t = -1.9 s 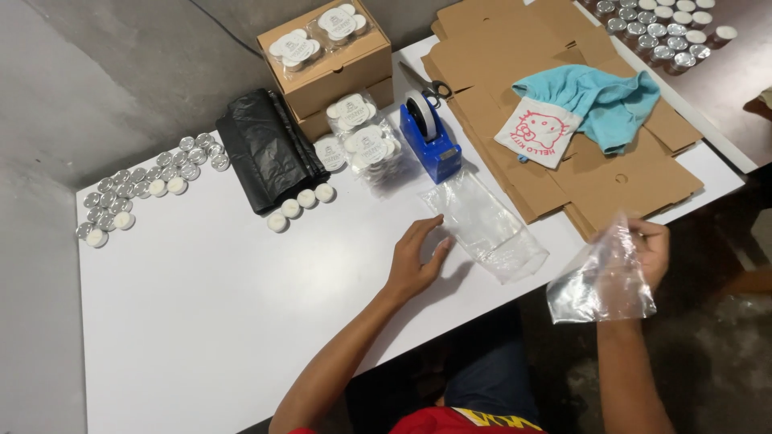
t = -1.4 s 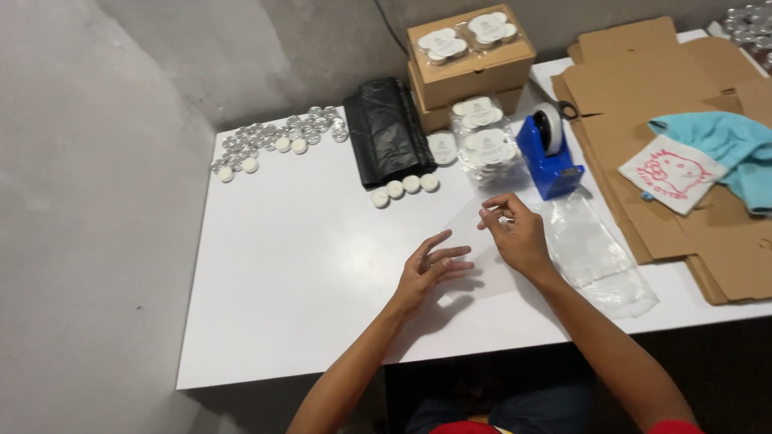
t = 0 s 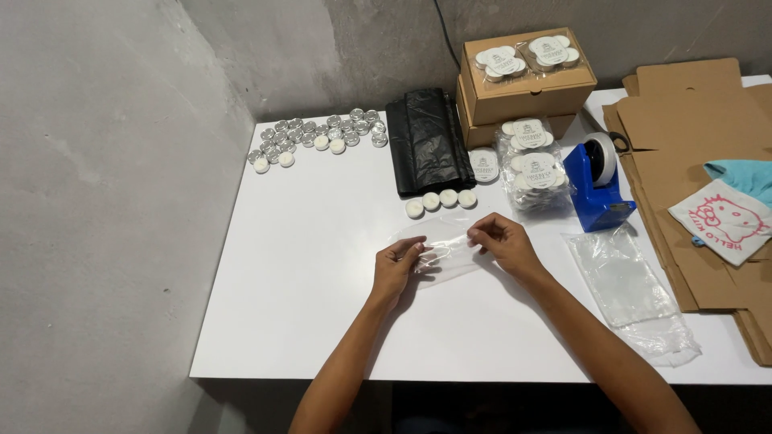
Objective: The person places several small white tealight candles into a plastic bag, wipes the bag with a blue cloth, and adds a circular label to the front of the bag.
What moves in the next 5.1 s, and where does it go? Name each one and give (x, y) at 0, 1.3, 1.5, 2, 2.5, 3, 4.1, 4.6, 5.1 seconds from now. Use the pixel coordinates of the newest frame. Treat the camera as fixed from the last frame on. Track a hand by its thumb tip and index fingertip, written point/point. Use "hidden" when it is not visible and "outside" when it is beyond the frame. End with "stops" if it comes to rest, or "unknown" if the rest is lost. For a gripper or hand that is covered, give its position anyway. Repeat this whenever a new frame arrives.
white tealight candle: (467, 198) (476, 226) (480, 220) (463, 242) (431, 263) (423, 260) (433, 269) stops
white tealight candle: (449, 198) (449, 198) (449, 198) (449, 198) (449, 198) (449, 198) (457, 254) (454, 243) (446, 252)
left hand: (422, 244)/(425, 238) (420, 247)/(425, 240) (425, 250)/(429, 242) (427, 251)/(432, 241) (407, 242)/(430, 233) (401, 239)/(421, 228) (421, 250)/(436, 240) stops
right hand: (470, 231)/(471, 230) (477, 241)/(478, 216) (480, 240)/(481, 221) (470, 259)/(464, 234) (465, 231)/(452, 217) (450, 212)/(463, 194) (472, 248)/(462, 231) (474, 233)/(471, 239) (479, 226)/(467, 235)

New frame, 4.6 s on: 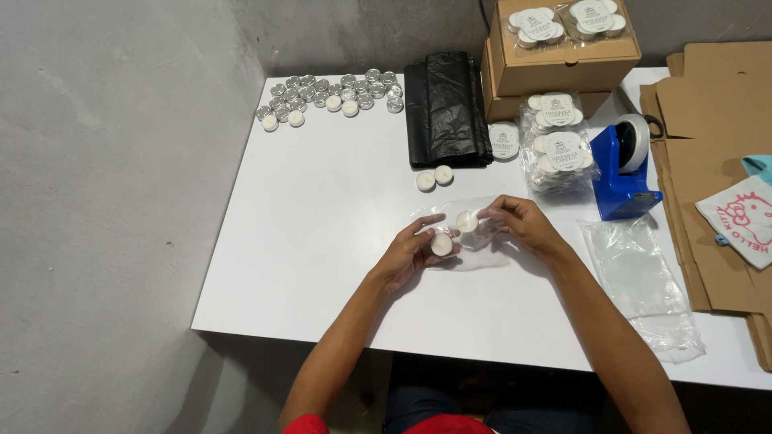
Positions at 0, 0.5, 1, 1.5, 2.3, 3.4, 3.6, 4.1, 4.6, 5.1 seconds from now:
clear plastic bag: (461, 237) (461, 236) (460, 235) (462, 236) (447, 224) (452, 226) (451, 225) (451, 230) stops
white tealight candle: (442, 245) (443, 245) (440, 245) (441, 246) (426, 232) (432, 239) stops
white tealight candle: (467, 222) (458, 230) (460, 234) (437, 220) (413, 214) (423, 219) stops
white tealight candle: (444, 175) (444, 175) (444, 175) (444, 175) (464, 168) (447, 227) (446, 227) (448, 232) (450, 219) (453, 237)
left hand: (433, 229)/(445, 215) (431, 230)/(449, 218) (432, 231)/(449, 218) (430, 228)/(446, 216) (400, 206)/(427, 202) (411, 214)/(431, 205) (422, 224)/(432, 206) (433, 230)/(435, 212) stops
right hand: (489, 213)/(486, 219) (497, 206)/(483, 214) (483, 229)/(479, 241) (513, 221)/(462, 217) (464, 180)/(472, 166) (472, 201)/(462, 194) (473, 206)/(462, 206) (456, 234)/(452, 228) (466, 228)/(460, 223) (463, 224)/(459, 228)

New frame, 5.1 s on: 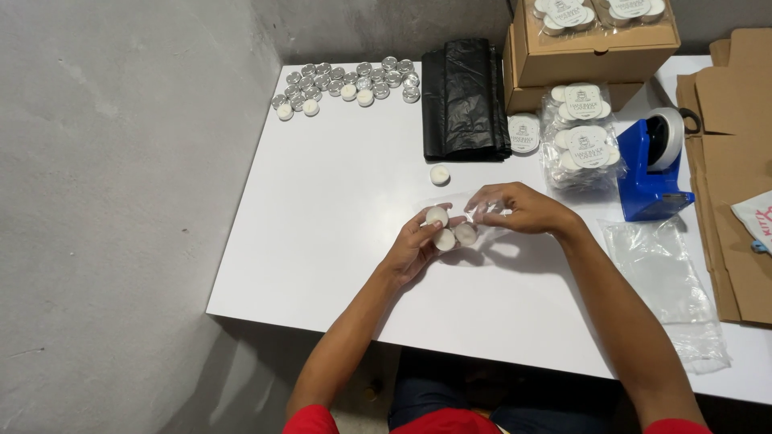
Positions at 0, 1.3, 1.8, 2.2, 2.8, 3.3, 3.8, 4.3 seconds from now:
clear plastic bag: (460, 227) (457, 214) (457, 219) (450, 219) (479, 219) (511, 237) stops
white tealight candle: (444, 240) (434, 229) (442, 238) (441, 239) (462, 233) (499, 255) (504, 256) (497, 254)
white tealight candle: (437, 217) (421, 210) (431, 217) (427, 220) (467, 214) (500, 234) stops
white tealight candle: (466, 234) (452, 219) (463, 228) (459, 228) (488, 240) (529, 260) (533, 256) (527, 256)
white tealight candle: (440, 175) (500, 165) (461, 204) (446, 208) (493, 221) (528, 239) (529, 234) (524, 232)
left hand: (441, 223)/(450, 207) (423, 213)/(436, 198) (438, 220)/(450, 203) (437, 219)/(446, 204) (449, 222)/(456, 211) (487, 240)/(493, 222) (491, 223)/(504, 213) (484, 218)/(505, 204)
right hand: (477, 221)/(472, 224) (503, 182)/(505, 154) (474, 212)/(461, 187) (470, 190)/(460, 189) (490, 208)/(485, 200) (519, 221)/(516, 211) (524, 211)/(520, 207) (518, 154)/(515, 151)

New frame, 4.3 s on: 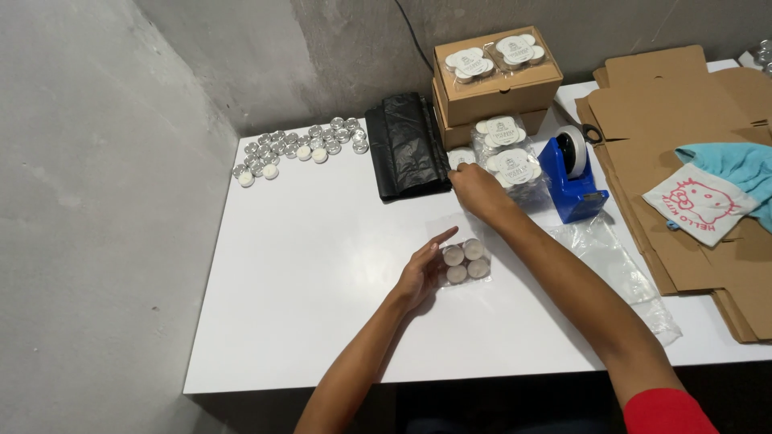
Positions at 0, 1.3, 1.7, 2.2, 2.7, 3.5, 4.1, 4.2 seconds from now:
round white printed label: (461, 159) (481, 131) (483, 158) (461, 193) (451, 212) (452, 257) stops
right hand: (458, 183)/(456, 181) (487, 148)/(494, 148) (491, 187)/(492, 169) (462, 188)/(456, 169) (454, 205)/(447, 192) (457, 236)/(451, 239) (451, 239)/(451, 242) (451, 238)/(448, 240)

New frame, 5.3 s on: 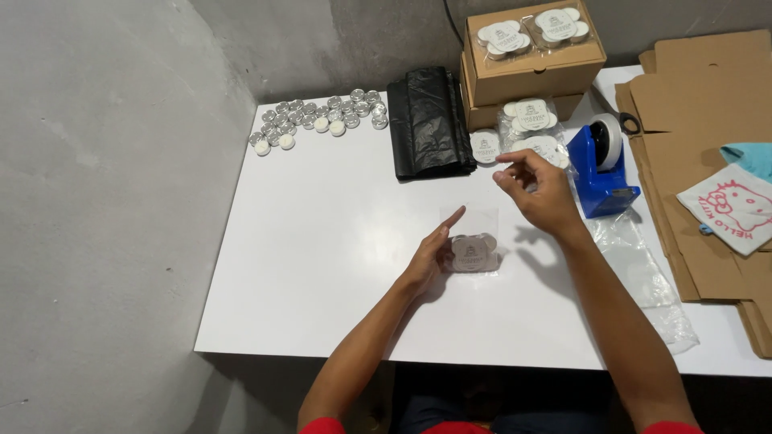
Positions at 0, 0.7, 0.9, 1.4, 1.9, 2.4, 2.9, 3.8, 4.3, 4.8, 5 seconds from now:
clear plastic bag: (469, 245) (474, 244) (477, 240) (490, 271) (496, 278) (495, 274) (491, 277) (495, 259) stops
piece of clear tape: hidden hidden hidden hidden hidden hidden hidden hidden (621, 172) (626, 187) (625, 193)
left hand: (445, 227)/(460, 210) (446, 230)/(466, 215) (456, 236)/(465, 225) (469, 278)/(470, 270) (472, 290)/(470, 290) (471, 277)/(471, 289) (469, 278)/(458, 267) (475, 269)/(478, 254) (469, 273)/(472, 258) stops
right hand: (493, 180)/(496, 162) (491, 238)/(486, 234) (495, 234)/(494, 230) (519, 278)/(517, 271) (525, 279)/(530, 293) (526, 270)/(523, 263) (511, 279)/(510, 271) (555, 237)/(558, 225) (625, 176)/(625, 176) (630, 184)/(631, 195) (634, 197)/(632, 206)

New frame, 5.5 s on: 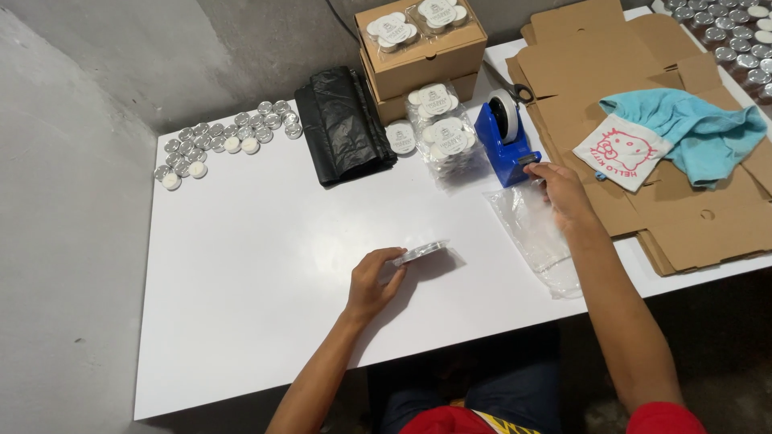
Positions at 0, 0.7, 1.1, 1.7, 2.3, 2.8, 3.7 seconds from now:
clear plastic bag: (421, 252) (426, 264) (427, 266) (430, 270) (435, 266) (451, 98) (435, 95)
round white printed label: hidden hidden hidden hidden (435, 267) (451, 97) (434, 93)
piece of clear tape: (527, 168) (445, 255) (431, 261) (431, 271) hidden hidden hidden
left hand: (405, 266)/(402, 253) (423, 284)/(426, 278) (425, 290)/(428, 283) (423, 296)/(427, 288) (412, 274)/(409, 255) (396, 263)/(398, 252) (399, 267)/(402, 264)
right hand: (532, 165)/(525, 169) (449, 253)/(443, 256) (431, 262)/(429, 264) (430, 275)/(436, 237) (438, 270)/(439, 231) (451, 100)/(467, 73) (458, 57)/(473, 49)

